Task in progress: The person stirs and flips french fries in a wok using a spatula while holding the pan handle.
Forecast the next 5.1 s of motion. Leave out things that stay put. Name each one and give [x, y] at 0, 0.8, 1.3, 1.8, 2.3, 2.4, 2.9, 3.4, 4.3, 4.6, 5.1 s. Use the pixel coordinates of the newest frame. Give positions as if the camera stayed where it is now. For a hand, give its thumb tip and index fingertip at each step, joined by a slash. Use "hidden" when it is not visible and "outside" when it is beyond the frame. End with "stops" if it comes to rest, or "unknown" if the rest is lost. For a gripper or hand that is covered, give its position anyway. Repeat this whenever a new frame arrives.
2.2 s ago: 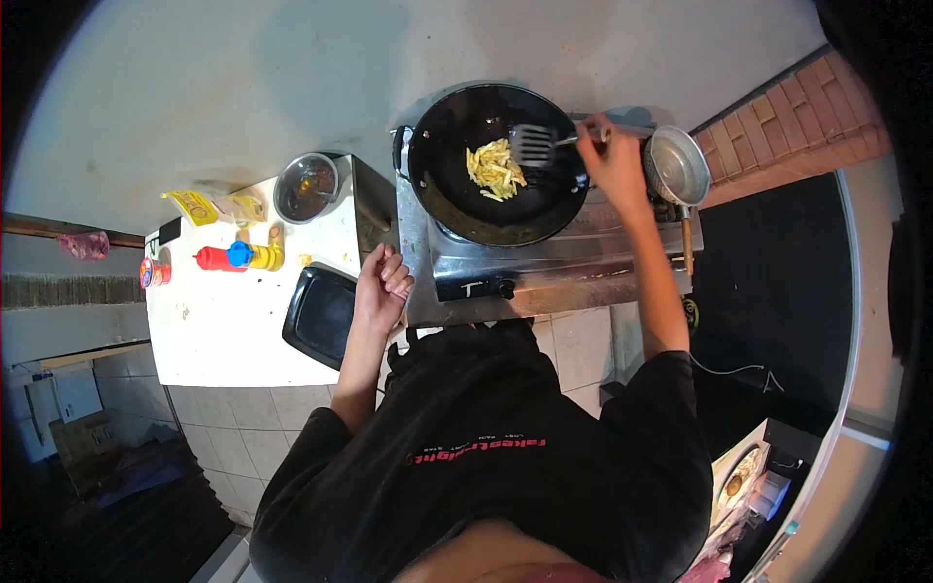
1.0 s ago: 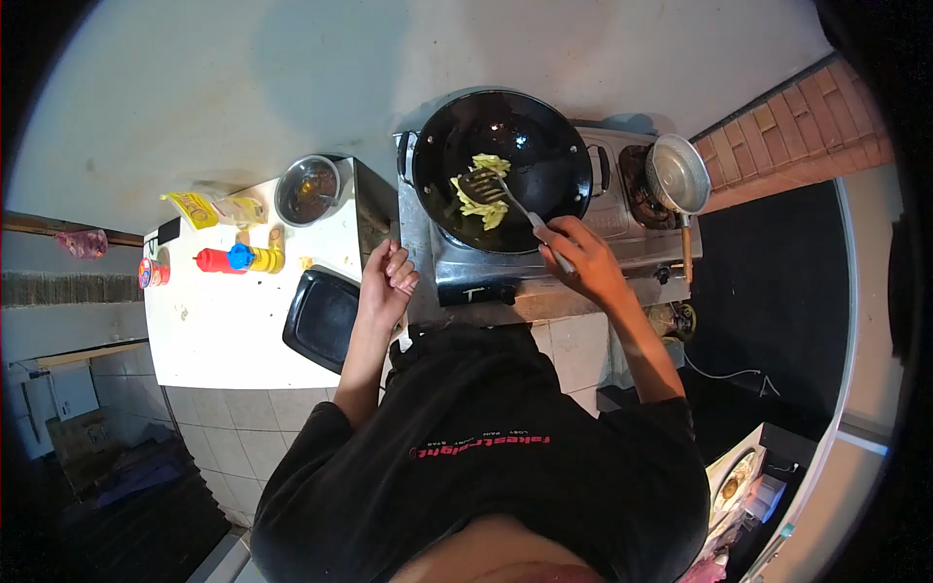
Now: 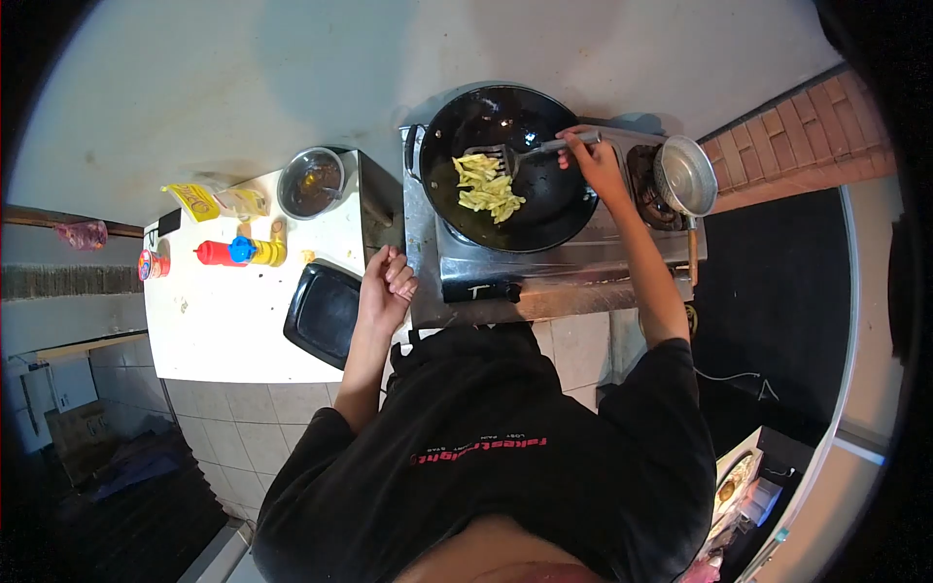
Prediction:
slotted metal spatula: [528, 153] [538, 192] [504, 177] [540, 188] [559, 152] [549, 151] [533, 184] [526, 206] [556, 163] [541, 152] [509, 188]
pile of french fries: [487, 187] [495, 196] [514, 173] [505, 163] [508, 172] [492, 171] [492, 174] [495, 185] [505, 166] [491, 152] [485, 174]
left hand: [384, 246]/[389, 256] [400, 236]/[404, 247] [402, 237]/[406, 248] unknown
right hand: [567, 136]/[559, 137] [570, 210]/[569, 197] [530, 193]/[529, 180] [565, 193]/[566, 187] [573, 126]/[575, 128] [566, 133]/[562, 139] [547, 218]/[541, 201] [550, 231]/[547, 217] [577, 147]/[580, 150] [568, 152]/[566, 153] [525, 239]/[522, 222]

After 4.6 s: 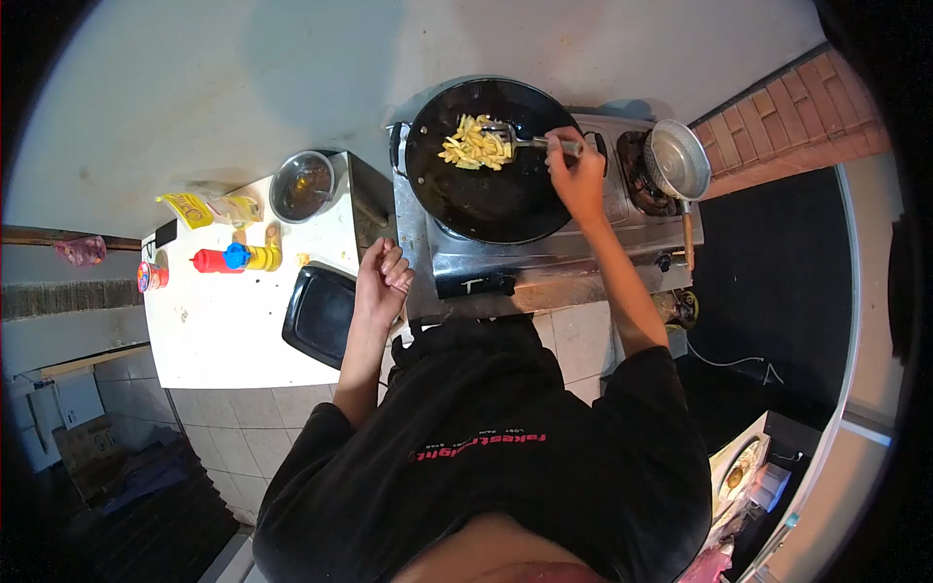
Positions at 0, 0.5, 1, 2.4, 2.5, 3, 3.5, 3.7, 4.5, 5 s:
slotted metal spatula: [525, 141] [492, 179] [530, 136] [518, 152] [511, 169] [501, 185] [504, 170] [564, 147] [550, 153] [572, 206]
pile of french fries: [475, 144] [468, 166] [488, 157] [473, 162] [473, 164] [477, 156] [479, 152] [486, 153] stops
left hand: [382, 239]/[385, 248] [379, 234]/[383, 245] [384, 230]/[388, 241] [364, 172]/[361, 153] [377, 166]/[375, 148] [394, 166]/[388, 149] [393, 167]/[387, 150] [395, 168]/[390, 152] [410, 175]/[392, 155] [409, 172]/[396, 163]
right hand: [552, 140]/[551, 141] [512, 229]/[507, 212] [541, 151]/[545, 138] [539, 174]/[539, 162] [525, 207]/[521, 188] [514, 232]/[505, 215] [516, 189]/[520, 175] [564, 120]/[584, 126] [563, 179]/[567, 163] [606, 259]/[586, 243]

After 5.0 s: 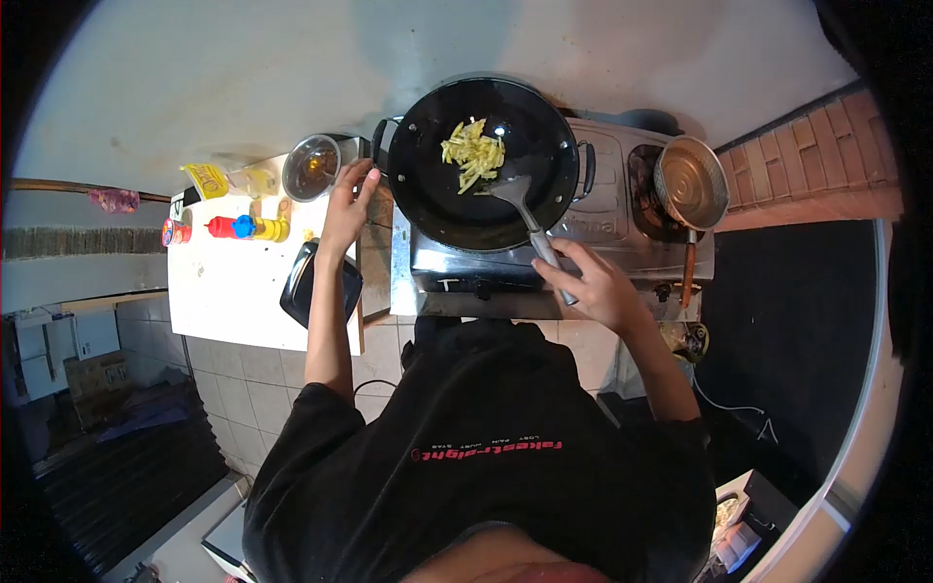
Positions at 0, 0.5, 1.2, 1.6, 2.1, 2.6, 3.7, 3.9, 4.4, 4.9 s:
slotted metal spatula: [531, 223] [540, 212] [544, 202] [552, 195] [530, 120] [459, 128] [491, 130] [482, 138] [528, 150] [504, 154]
pile of french fries: [472, 153] [472, 153] [472, 153] [472, 153] [472, 153] [466, 166] [471, 186] [463, 186] [463, 186] [446, 179]
right hand: [563, 284]/[537, 264] [567, 270]/[545, 248] [566, 273]/[547, 241] [564, 264]/[553, 231] [552, 131]/[548, 112] [481, 117]/[474, 111] [514, 105]/[514, 109] [515, 130]/[511, 125] [547, 129]/[557, 131] [536, 132]/[530, 140]

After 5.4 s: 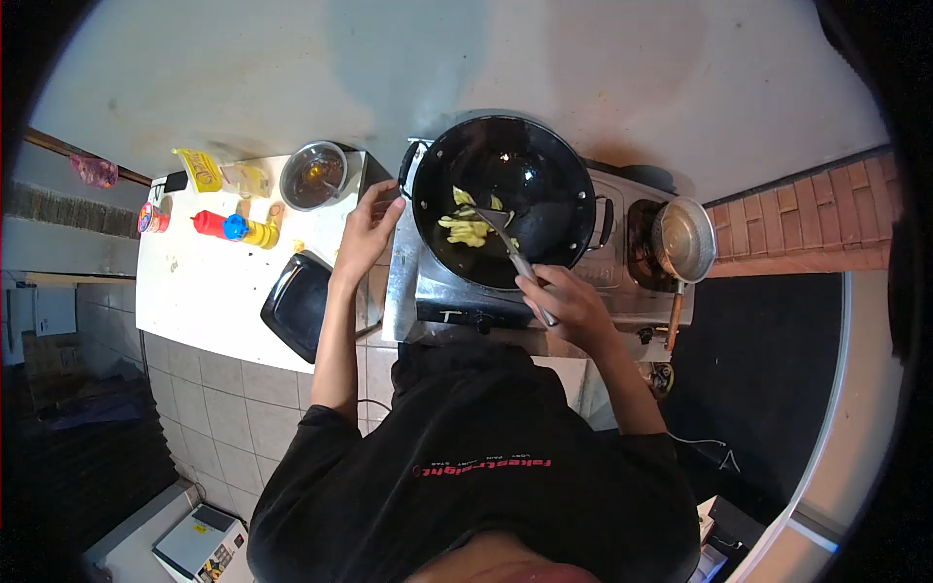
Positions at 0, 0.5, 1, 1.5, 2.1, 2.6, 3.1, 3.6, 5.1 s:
slotted metal spatula: [513, 252] [528, 284] [535, 287] [550, 257] [528, 267] [532, 255] [587, 223] [553, 201] [530, 191]
pile of french fries: [471, 222] [480, 219] [494, 197] [494, 197] [494, 197] [494, 197] [494, 197] [489, 195] [469, 181]
left hand: [402, 201]/[395, 183] [404, 200]/[397, 182] [408, 203]/[400, 183] [416, 251]/[405, 229] [383, 270]/[382, 265] [402, 234]/[401, 221] [405, 181]/[400, 161] [405, 181]/[403, 167] [405, 194]/[400, 178]
right hand: [528, 300]/[522, 280] [548, 336]/[535, 313] [552, 339]/[540, 316] [559, 313]/[549, 287] [542, 320]/[535, 305] [538, 296]/[537, 279] [595, 200]/[605, 212] [574, 182]/[579, 199] [570, 178]/[559, 185]

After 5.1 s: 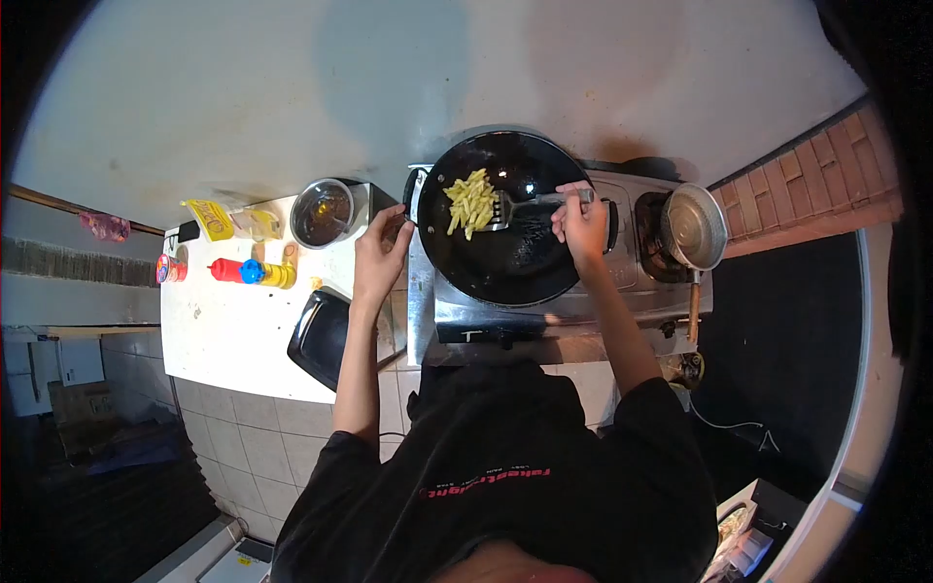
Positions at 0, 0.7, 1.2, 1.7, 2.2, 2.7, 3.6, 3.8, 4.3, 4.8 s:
slotted metal spatula: [531, 204] [528, 238] [573, 185] [521, 179] [527, 228] [530, 250] [537, 204] [553, 194] [573, 200] [532, 211]
pile of french fries: [471, 203] [486, 219] [494, 216] [490, 220] [492, 230] [509, 220] [461, 233] [497, 231] [497, 231] [464, 225]
left hand: [409, 225]/[402, 209] [406, 222]/[401, 209] [408, 224]/[402, 208] [409, 223]/[403, 208] [408, 224]/[403, 209] [408, 222]/[404, 208] [405, 203]/[394, 192] [408, 194]/[400, 192] [403, 196]/[394, 193] [402, 200]/[394, 201]
right hand: [568, 186]/[559, 194] [543, 284]/[531, 271] [586, 183]/[591, 182] [538, 157]/[537, 160] [540, 263]/[539, 245] [542, 305]/[539, 288] [573, 184]/[565, 190] [580, 190]/[581, 194] [576, 166]/[585, 171] [575, 195]/[565, 198]

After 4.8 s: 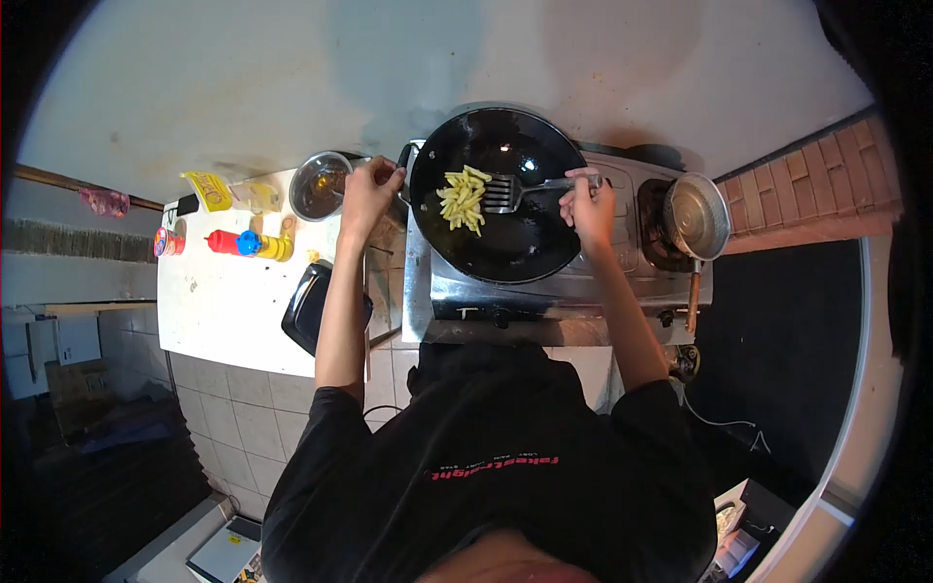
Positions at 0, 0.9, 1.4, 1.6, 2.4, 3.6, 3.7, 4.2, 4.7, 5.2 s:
slotted metal spatula: [534, 188] [514, 242] [584, 180] [556, 186] [493, 207] [524, 262] [527, 251] [569, 174] [527, 175] [535, 186]
pile of french fries: [464, 198] [476, 199] [495, 191] [490, 190] [463, 191] [508, 187] [510, 184] [509, 185] [485, 183] [496, 207]
right hand: [577, 173]/[567, 177] [527, 295]/[523, 280] [589, 159]/[598, 164] [575, 150]/[584, 159] [500, 250]/[497, 235] [535, 315]/[531, 297] [535, 300]/[532, 283] [582, 167]/[588, 170] [554, 184]/[552, 185] [568, 193]/[566, 194]

